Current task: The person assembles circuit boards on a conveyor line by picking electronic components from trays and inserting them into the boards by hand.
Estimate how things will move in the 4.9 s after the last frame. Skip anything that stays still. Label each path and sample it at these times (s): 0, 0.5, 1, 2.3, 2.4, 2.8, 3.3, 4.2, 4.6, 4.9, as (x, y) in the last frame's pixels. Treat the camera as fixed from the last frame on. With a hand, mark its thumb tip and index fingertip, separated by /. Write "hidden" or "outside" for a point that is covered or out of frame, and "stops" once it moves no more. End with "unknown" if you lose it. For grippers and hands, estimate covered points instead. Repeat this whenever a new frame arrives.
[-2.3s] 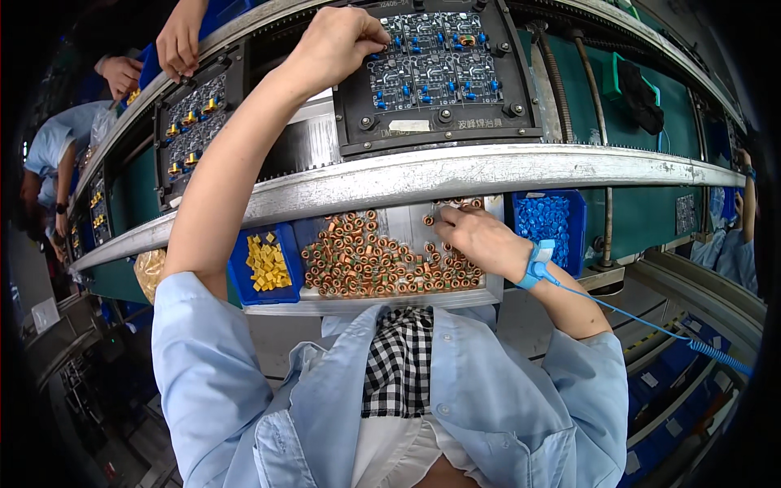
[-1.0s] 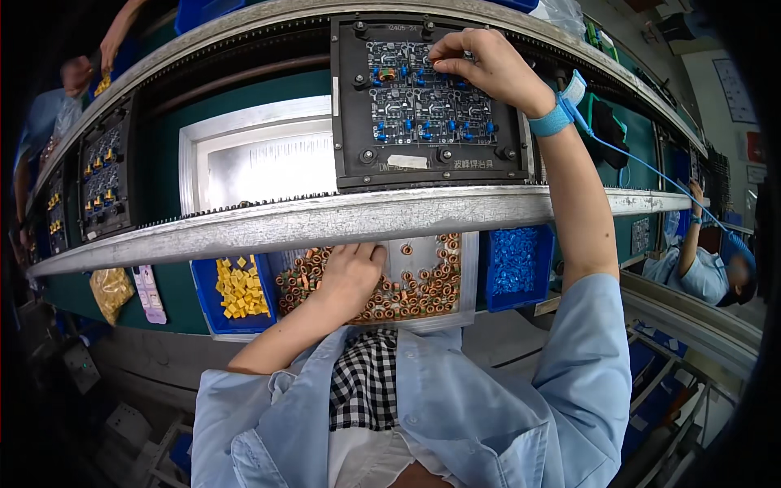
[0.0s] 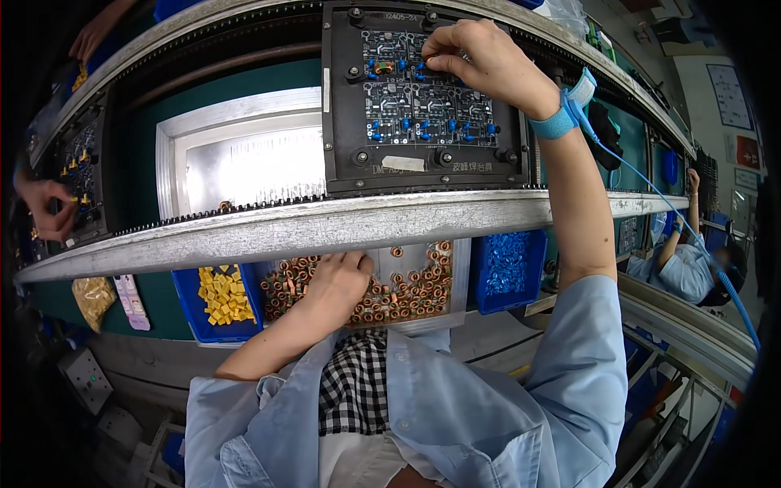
copper-wound toroidal inductor: hidden hidden hidden (396, 299) (360, 289) (356, 107) (382, 106) (397, 117) (386, 111) (381, 112)
left hand: (356, 275)/(361, 265) (356, 274)/(362, 264) (353, 278)/(362, 264) (369, 313)/(382, 301) (360, 295)/(375, 282) (348, 115)/(359, 100) (376, 109)/(387, 102) (391, 122)/(401, 110) (379, 114)/(390, 103) (373, 114)/(384, 104)
right hand: (435, 61)/(433, 52) (431, 61)/(429, 52) (436, 67)/(432, 62) (429, 67)/(429, 57) (429, 68)/(428, 57) (414, 240)/(410, 229) (403, 273)/(403, 270) stops

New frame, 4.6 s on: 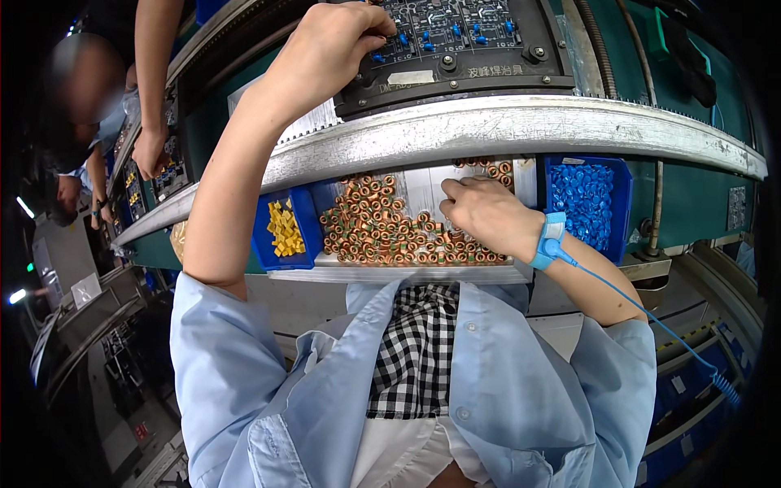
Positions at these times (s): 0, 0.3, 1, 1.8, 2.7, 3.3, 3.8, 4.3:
copper-wound toroidal inductor: (389, 37) (388, 39) (388, 38) hidden hidden (413, 89) (366, 76) (394, 28)
left hand: (381, 41)/(391, 29) (379, 43)/(389, 32) (379, 40)/(387, 32) (382, 41)/(388, 33) (369, 32)/(375, 25) (415, 84)/(415, 43) (355, 88)/(349, 43) (352, 109)/(349, 91)
right hand: (465, 215)/(463, 211) (466, 215)/(463, 212) (464, 213)/(465, 211) (461, 212)/(464, 213) (462, 216)/(463, 214) (424, 89)/(404, 64) (371, 79)/(356, 62) (398, 34)/(389, 26)

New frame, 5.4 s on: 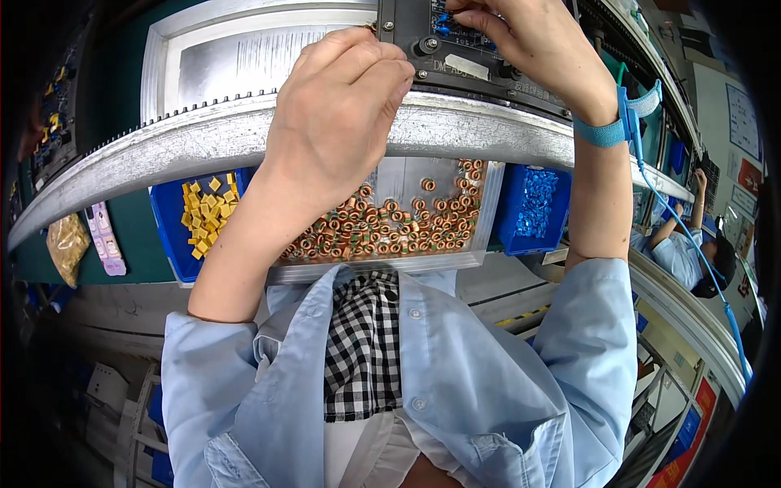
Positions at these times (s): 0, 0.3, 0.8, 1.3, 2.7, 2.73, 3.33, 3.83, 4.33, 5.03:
copper-wound toroidal inductor: hidden hidden hidden hidden hidden hidden hidden (549, 121) (540, 46) (539, 50)
left hand: (398, 85)/(406, 71) (398, 86)/(407, 72) (398, 82)/(409, 71) (398, 85)/(410, 72) (392, 91)/(401, 76) (392, 91)/(400, 76) (412, 162)/(413, 136) (374, 166)/(371, 157) (390, 170)/(397, 153) (384, 177)/(392, 157)
right hand: (460, 16)/(460, 16) (455, 13)/(457, 16) (454, 10)/(461, 10) (454, 16)/(451, 10) (455, 15)/(449, 8) (456, 14)/(449, 8) (438, 168)/(441, 157) (552, 131)/(553, 117) (545, 50)/(540, 37) (543, 54)/(538, 45)

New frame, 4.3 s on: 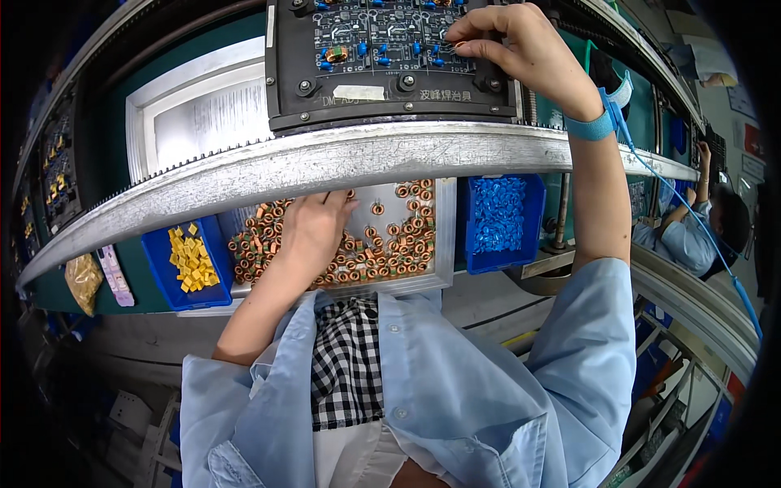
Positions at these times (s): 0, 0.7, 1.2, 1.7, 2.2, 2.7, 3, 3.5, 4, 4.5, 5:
copper-wound toroidal inductor: hidden hidden hidden hidden hidden hidden hidden (359, 190) (394, 32) (391, 35) (389, 36)
left hand: (343, 201)/(347, 184) (339, 209)/(344, 189) (336, 209)/(343, 188) (331, 212)/(342, 189) (330, 214)/(342, 194) (334, 215)/(342, 198) (345, 228)/(351, 212) (354, 206)/(361, 185) (390, 41)/(395, 28) stops
right hand: (462, 47)/(453, 34) (463, 51)/(455, 43) (456, 56)/(447, 47) (458, 49)/(453, 43) (459, 55)/(455, 45) (456, 58)/(456, 48) (454, 55)/(456, 49) (453, 33)/(450, 26) (515, 56)/(516, 49) (505, 60)/(508, 59) (502, 64)/(505, 62)

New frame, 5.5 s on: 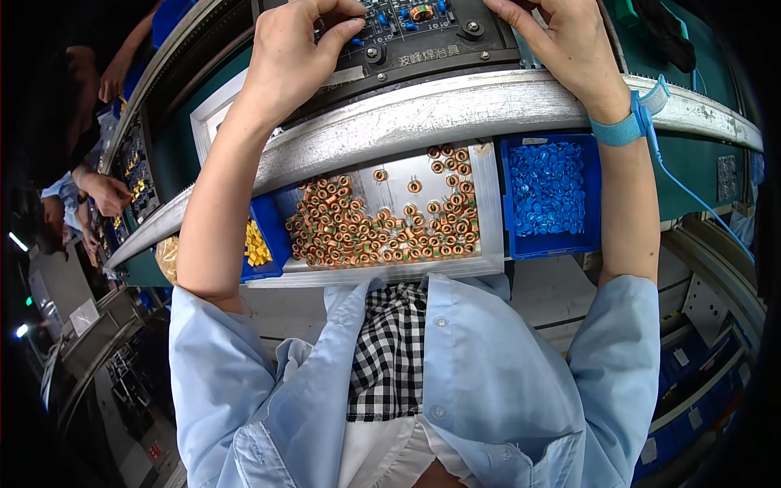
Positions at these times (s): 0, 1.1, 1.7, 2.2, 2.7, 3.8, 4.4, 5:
black carrier pallet with circuit boards: (375, 7) (375, 7) (375, 7) (375, 7) (375, 7) (284, 44) (220, 91) (209, 100)
left hand: (355, 24)/(364, 12) (362, 29)/(370, 22) (359, 30)/(367, 23) (358, 30)/(366, 26) (360, 27)/(367, 22) (277, 81)/(283, 68) (245, 86)/(249, 77) (232, 97)/(235, 89)

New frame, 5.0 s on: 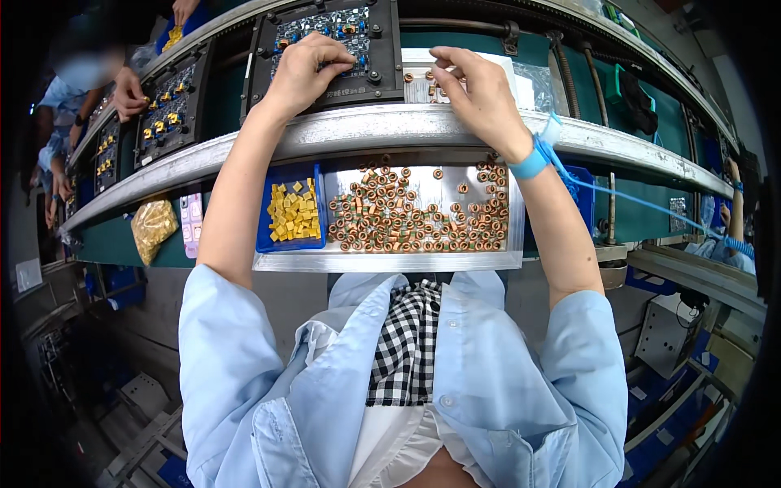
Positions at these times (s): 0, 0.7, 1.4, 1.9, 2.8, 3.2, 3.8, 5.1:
left hand: (341, 61)/(349, 56) (420, 119)/(397, 88) (428, 104)/(412, 68) (418, 138)/(400, 142) (279, 101)/(297, 84) (361, 116)/(340, 108) (422, 155)/(400, 159) (428, 198)/(402, 156)
right hand: (440, 68)/(434, 51) (423, 109)/(438, 76) (429, 133)/(436, 127) (433, 127)/(436, 127) (388, 126)/(383, 109) (420, 131)/(422, 117) (425, 162)/(444, 155) (449, 181)/(463, 154)

